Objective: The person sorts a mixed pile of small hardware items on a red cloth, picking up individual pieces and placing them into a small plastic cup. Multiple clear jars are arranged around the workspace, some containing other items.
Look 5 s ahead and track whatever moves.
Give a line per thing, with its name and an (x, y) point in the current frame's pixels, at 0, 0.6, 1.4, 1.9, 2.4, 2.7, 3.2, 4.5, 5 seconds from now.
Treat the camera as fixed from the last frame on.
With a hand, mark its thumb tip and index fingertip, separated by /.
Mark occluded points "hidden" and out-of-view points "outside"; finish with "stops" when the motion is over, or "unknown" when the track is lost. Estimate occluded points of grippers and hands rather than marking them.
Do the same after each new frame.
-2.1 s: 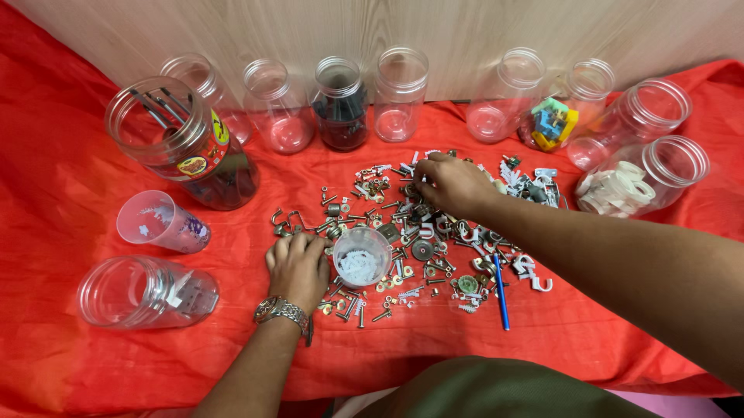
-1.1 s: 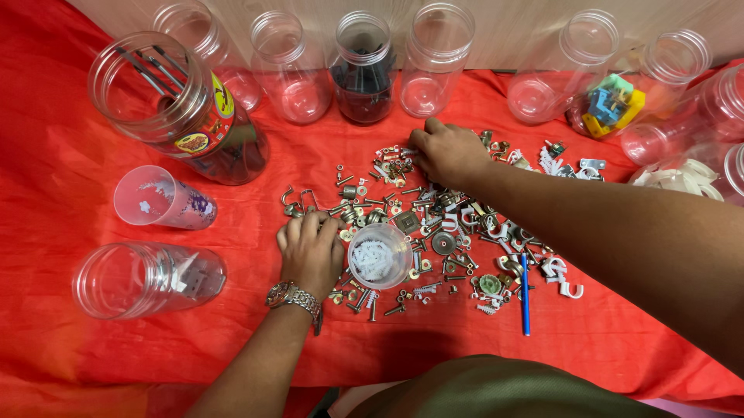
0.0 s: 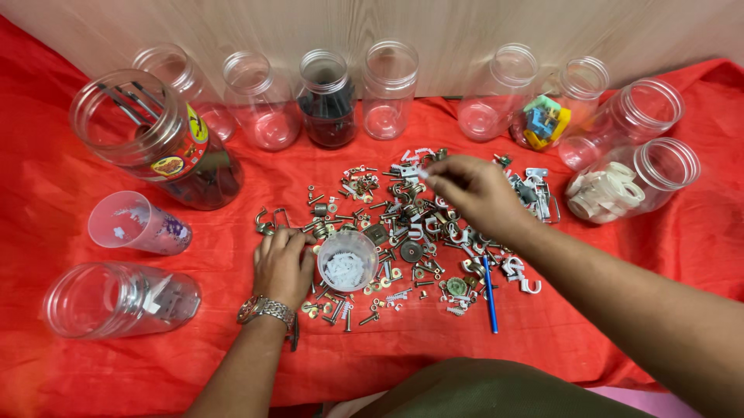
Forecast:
left hand: (310, 252)/(312, 241) (312, 269)/(314, 266) (267, 295)/(267, 283) (261, 290)/(257, 282) (271, 284)/(270, 274) (274, 279)/(275, 269) (281, 278)/(281, 269) (286, 286)/(286, 276) (287, 286)/(288, 277)
right hand: (428, 181)/(425, 175) (370, 261)/(363, 252) (459, 309)/(453, 291) (459, 308)/(456, 288) (459, 306)/(453, 292) (460, 304)/(445, 291) (462, 303)/(451, 288) (467, 299)/(452, 283) (433, 273)/(429, 265)

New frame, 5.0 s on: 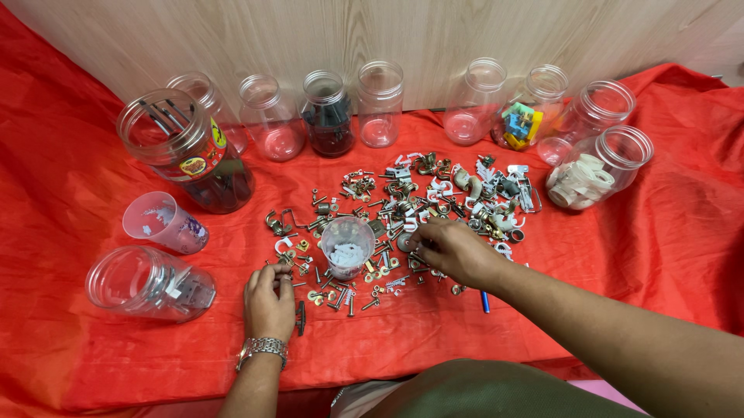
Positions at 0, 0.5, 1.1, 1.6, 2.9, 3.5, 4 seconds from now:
left hand: (286, 277)/(287, 270) (292, 282)/(292, 271) (306, 281)/(304, 269) (308, 258)/(308, 249) (313, 220)/(315, 214) (313, 241)/(317, 228) (309, 265)/(313, 250)
right hand: (417, 252)/(413, 246) (342, 257)/(334, 247) (364, 265)/(350, 260) (429, 218)/(419, 214) (398, 163)/(394, 158) (381, 181)/(378, 171) (364, 257)/(357, 246)

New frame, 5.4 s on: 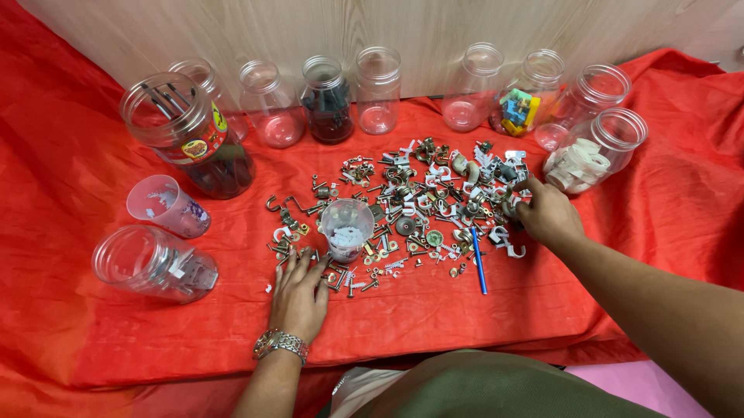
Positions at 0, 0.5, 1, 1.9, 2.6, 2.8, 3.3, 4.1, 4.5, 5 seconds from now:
white plastic wall plug: hidden hidden hidden hidden hidden hidden hidden (437, 215) (355, 211) hidden
grey pipe elbow fitting: (511, 208) (518, 222) (517, 227) hidden (517, 233) stops
left hand: (323, 281)/(325, 256) (315, 284)/(318, 258) (314, 285)/(315, 259) (313, 278)/(311, 252) (314, 280)/(311, 256) (314, 284)/(314, 275) (373, 296)/(374, 287) (382, 277)/(387, 275) (385, 273)/(388, 270) (384, 265)/(389, 255)
right hand: (522, 206)/(519, 189) (533, 211)/(534, 207) (518, 203)/(528, 197) (479, 190)/(478, 184) (361, 254)/(348, 244) (396, 234)/(376, 223) (451, 259)/(453, 250) (438, 225)/(445, 216) (365, 216)/(364, 211) (346, 248)/(338, 240)

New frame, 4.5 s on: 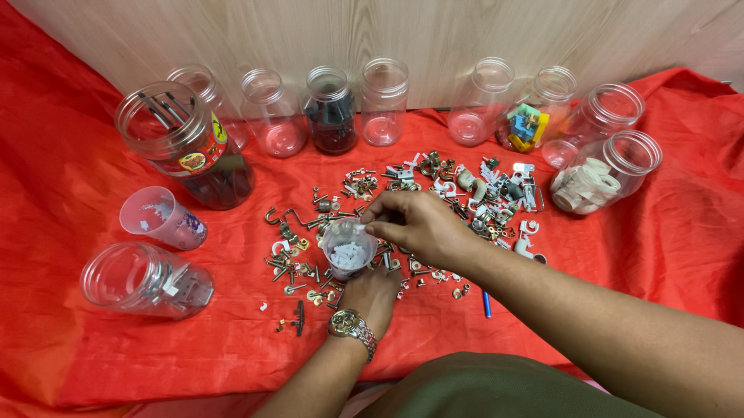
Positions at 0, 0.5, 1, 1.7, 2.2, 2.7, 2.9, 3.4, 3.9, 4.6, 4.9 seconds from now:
white plastic wall plug: hidden hidden hidden hidden hidden hidden hidden hidden hidden (483, 170) (442, 171)
left hand: (387, 287)/(389, 284) (385, 278)/(390, 267) (396, 293)/(396, 291) (377, 257)/(380, 243) (346, 256)/(345, 240) (342, 256)/(348, 244) (346, 251)/(348, 230) (307, 261)/(306, 243) (317, 268)/(313, 246) stops
right hand: (371, 232)/(370, 227) (350, 265)/(342, 257) (356, 259)/(344, 250) (470, 238)/(460, 236) (470, 252)/(468, 244) (473, 252)/(469, 247) (470, 253)/(466, 237) (480, 228)/(478, 224) (500, 175)/(508, 170) (484, 178)/(492, 170) (444, 179)/(449, 174)

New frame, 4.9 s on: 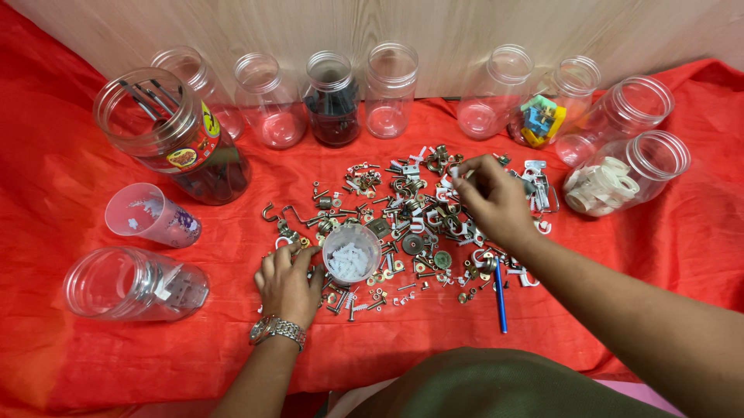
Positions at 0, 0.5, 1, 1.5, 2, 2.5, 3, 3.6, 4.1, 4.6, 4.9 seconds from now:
white plastic wall plug: (455, 173) (366, 240) hidden hidden hidden hidden hidden hidden hidden hidden hidden
white plastic wall plug: hidden hidden hidden hidden hidden hidden hidden (375, 191) (345, 211) hidden hidden
white plastic wall plug: hidden hidden hidden hidden hidden hidden (440, 159) (449, 191) (438, 219) (396, 234) (385, 242)
left hand: (319, 271)/(315, 249) (322, 275)/(317, 257) (316, 256)/(318, 244) (326, 204)/(328, 195) (382, 157)/(397, 148) (389, 163)/(400, 160) (391, 167)/(391, 160) (373, 193)/(368, 186) (346, 213)/(337, 205) (367, 261)/(367, 248) (373, 260)/(369, 240)
right hand: (456, 182)/(462, 176) (376, 247)/(370, 231) (389, 249)/(382, 243) (435, 184)/(434, 182) (424, 167)/(418, 153) (428, 158)/(436, 157) (442, 165)/(445, 160) (459, 192)/(460, 194) (446, 230)/(455, 236) (400, 244)/(411, 250) (389, 252)/(393, 247)

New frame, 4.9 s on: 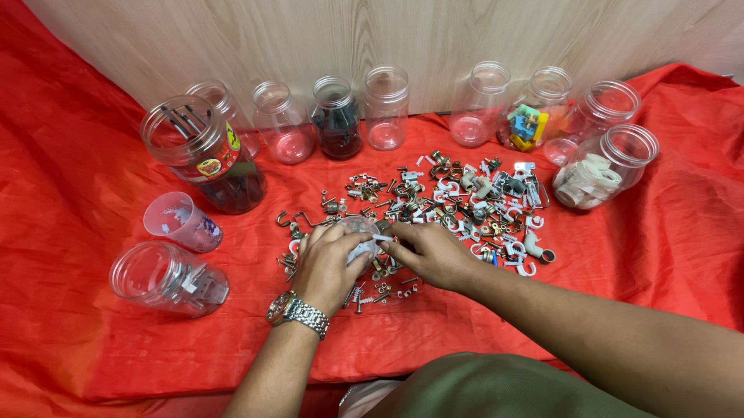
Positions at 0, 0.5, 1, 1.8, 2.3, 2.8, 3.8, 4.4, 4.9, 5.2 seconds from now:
left hand: (372, 256)/(368, 238) (360, 252)/(355, 230) (363, 260)/(353, 233) (380, 276)/(338, 210) (378, 278)/(323, 218) (358, 293)/(314, 243) (349, 303)/(342, 301) (356, 300)/(344, 299) stops
right hand: (385, 247)/(390, 244) (375, 246)/(385, 238) (400, 229)/(394, 221) (468, 276)/(475, 263) (449, 248)/(453, 252) (473, 266)/(485, 252) (464, 253)/(467, 242) (470, 241)/(472, 228) (461, 249)/(460, 237) (470, 239)/(470, 208)

